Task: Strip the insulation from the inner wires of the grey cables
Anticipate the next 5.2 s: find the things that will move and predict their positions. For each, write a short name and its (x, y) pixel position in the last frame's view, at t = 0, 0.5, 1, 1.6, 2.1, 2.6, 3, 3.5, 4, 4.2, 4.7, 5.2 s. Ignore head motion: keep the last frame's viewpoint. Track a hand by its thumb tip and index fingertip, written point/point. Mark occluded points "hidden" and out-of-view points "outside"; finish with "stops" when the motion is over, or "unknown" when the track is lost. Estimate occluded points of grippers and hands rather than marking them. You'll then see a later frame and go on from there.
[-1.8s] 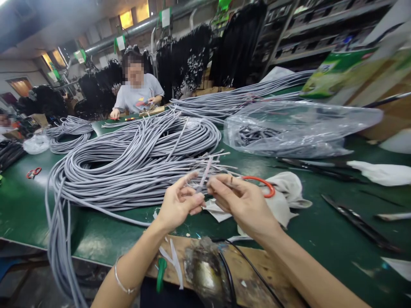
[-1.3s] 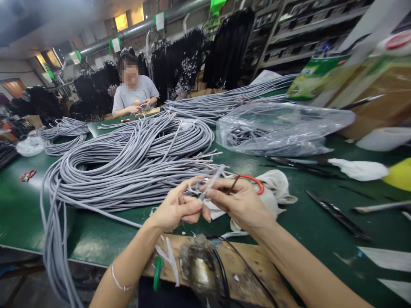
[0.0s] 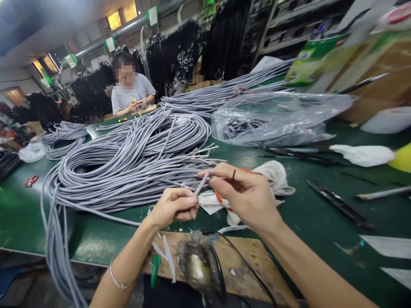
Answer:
grey cable: (198, 189) (198, 188) (189, 185) (184, 184) (186, 182) (188, 182) (191, 185) (194, 182) (194, 185) (192, 185) (193, 186) (187, 183)
thin metal pick: (234, 175) (251, 165) (234, 187) (212, 215) (207, 205) (247, 181) (237, 191) (225, 205) (229, 208) (225, 200) (217, 185) (217, 182)
left hand: (200, 200)/(194, 209) (196, 195)/(188, 205) (182, 187)/(178, 195) (176, 183)/(175, 194) (177, 183)/(180, 183) (178, 183)/(176, 189) (186, 186)/(186, 191) (187, 189)/(188, 199) (191, 189)/(194, 193) (191, 188)/(196, 197) (193, 192)/(196, 198) (195, 189)/(191, 178)
right hand: (206, 172)/(206, 179) (224, 161)/(219, 167) (243, 166)/(237, 158) (195, 190)/(191, 194) (194, 189)/(185, 194) (214, 174)/(210, 180) (201, 185)/(196, 190) (205, 183)/(200, 181) (207, 180)/(203, 185) (211, 176)/(209, 180) (202, 183)/(197, 184) (199, 182)/(200, 184)

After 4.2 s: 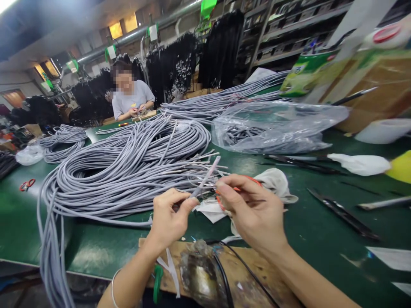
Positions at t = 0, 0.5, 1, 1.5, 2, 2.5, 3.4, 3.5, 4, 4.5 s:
grey cable: (196, 192) (197, 194) (191, 191) (196, 195) (192, 191) (184, 189) (186, 197) (183, 197) (184, 189) (193, 195)
thin metal pick: (232, 210) (223, 193) (222, 190) (221, 187) hidden hidden (204, 224) (203, 233) (284, 222) (237, 210)
left hand: (195, 195)/(200, 204) (198, 199)/(200, 206) (200, 197)/(194, 185) (208, 202)/(197, 201) (201, 194)/(189, 208) (193, 188)/(187, 206) (185, 199)/(188, 199) (183, 197)/(186, 197) (178, 189)/(180, 190) (188, 194)/(194, 194)
right hand: (217, 184)/(214, 187) (206, 190)/(202, 191) (204, 189)/(204, 192) (196, 190)/(200, 192) (193, 193)/(193, 183) unknown

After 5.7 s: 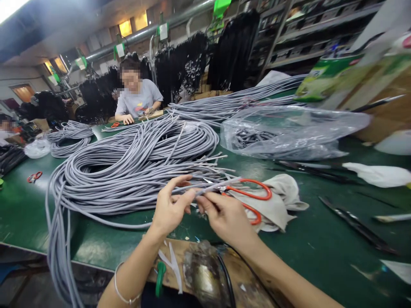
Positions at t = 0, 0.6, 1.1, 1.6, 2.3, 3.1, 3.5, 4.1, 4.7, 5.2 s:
grey cable: (196, 192) (173, 184) (208, 196) (203, 196) (169, 188) (213, 205) (203, 202) (202, 195) (199, 195) (202, 196)
thin metal pick: hidden (227, 235) (252, 214) (276, 193) (295, 204) (278, 211) (260, 205) (240, 198) (217, 193) (216, 189)
left hand: (199, 192)/(197, 181) (187, 181)/(181, 194) (203, 198)/(193, 217) (194, 200)/(188, 214) (167, 191)/(167, 182) (220, 206)/(215, 209) (207, 201)/(209, 205) (196, 194)/(204, 193) (195, 195)/(206, 192) (203, 196)/(205, 201)
right hand: (198, 197)/(196, 212) (197, 207)/(188, 203) unknown

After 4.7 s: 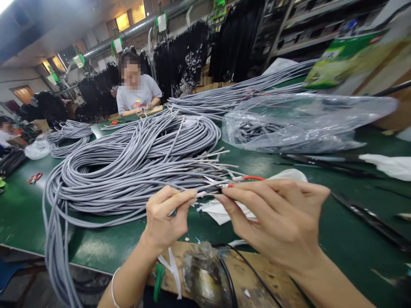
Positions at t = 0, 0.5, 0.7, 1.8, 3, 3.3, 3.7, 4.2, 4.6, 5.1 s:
grey cable: (196, 196) (200, 196) (200, 195) (191, 194) (205, 212) (184, 188) (176, 180) (175, 179) (174, 181) (176, 185)
thin metal pick: (215, 193) (215, 189) (224, 189) (242, 198) (231, 213) (222, 209) (208, 216) (194, 224) stops
red-handled scissors: (242, 181) (242, 181) (242, 181) (242, 181) (242, 181) (242, 181) (242, 181) (297, 187) (201, 199) (199, 201)
white cloth: (287, 177) (287, 177) (287, 177) (287, 177) (287, 177) (287, 177) (287, 177) (289, 225) (302, 207) (302, 207)
left hand: (192, 196)/(204, 193) (201, 197)/(204, 202) (200, 196)/(204, 203) (191, 196)/(199, 196) (205, 213)/(211, 214) (184, 189)/(191, 188) (174, 183)/(178, 175) (176, 184)/(179, 183) (181, 183)/(179, 187) (183, 185)/(180, 191)
right hand: (221, 190)/(220, 197) (217, 191)/(215, 200) (220, 188)/(213, 187) (210, 194)/(214, 206) (221, 198)/(211, 208) (195, 199)/(204, 217) (207, 222)/(203, 204) (278, 183)/(284, 180) (199, 190)/(202, 181) (202, 193)/(201, 186)

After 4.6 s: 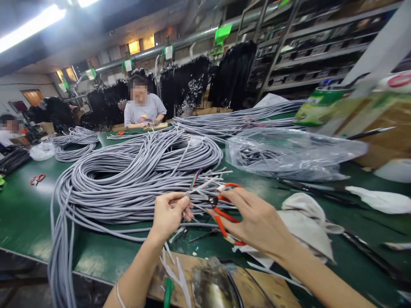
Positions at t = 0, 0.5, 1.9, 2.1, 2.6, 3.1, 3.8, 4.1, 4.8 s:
grey cable: (189, 193) (191, 196) (189, 200) (197, 202) (193, 203) (194, 202) (180, 301) hidden hidden
grey cable: hidden hidden hidden hidden hidden hidden (181, 231) (181, 231) (210, 230)
red-handled scissors: (223, 210) (218, 213) (238, 201) (239, 196) (224, 216) (225, 222) (253, 204) (272, 208) (272, 208)
left hand: (197, 196)/(192, 199) (201, 197)/(193, 203) (195, 190)/(191, 197) (208, 203)/(193, 197) (192, 204)/(197, 217) (204, 201)/(190, 210) (185, 282)/(176, 273) unknown
right hand: (212, 204)/(214, 196) (213, 207)/(212, 201) (201, 197)/(220, 204) (206, 197)/(225, 204) (205, 209)/(207, 208) (202, 211)/(225, 231) (239, 199)/(255, 208) (212, 220)/(214, 222) (218, 194)/(215, 196)

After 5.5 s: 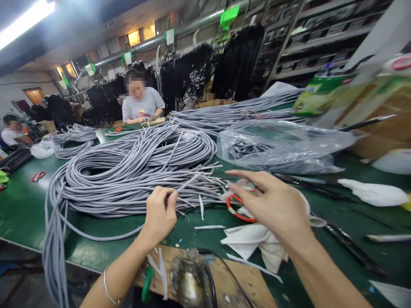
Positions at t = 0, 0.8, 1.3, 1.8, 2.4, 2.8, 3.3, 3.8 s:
grey cable: (180, 189) (198, 199) (188, 197) (190, 200) (186, 198) (189, 200) (174, 185) (181, 194)
thin metal pick: hidden (218, 191) hidden hidden (202, 199) (197, 199) (191, 198) (207, 204)
left hand: (175, 195)/(181, 198) (190, 203)/(198, 196) (185, 200)/(192, 192) (188, 202)/(195, 198) (186, 199)/(191, 199) (186, 201)/(193, 197) (175, 189)/(179, 191) (181, 196)/(185, 195)
right hand: (217, 182)/(220, 177) (206, 187)/(205, 190) (197, 198)/(196, 207) (196, 201)/(194, 210) (199, 199)/(197, 204) (196, 202)/(193, 210) (195, 191)/(184, 200) (196, 198)/(192, 204)

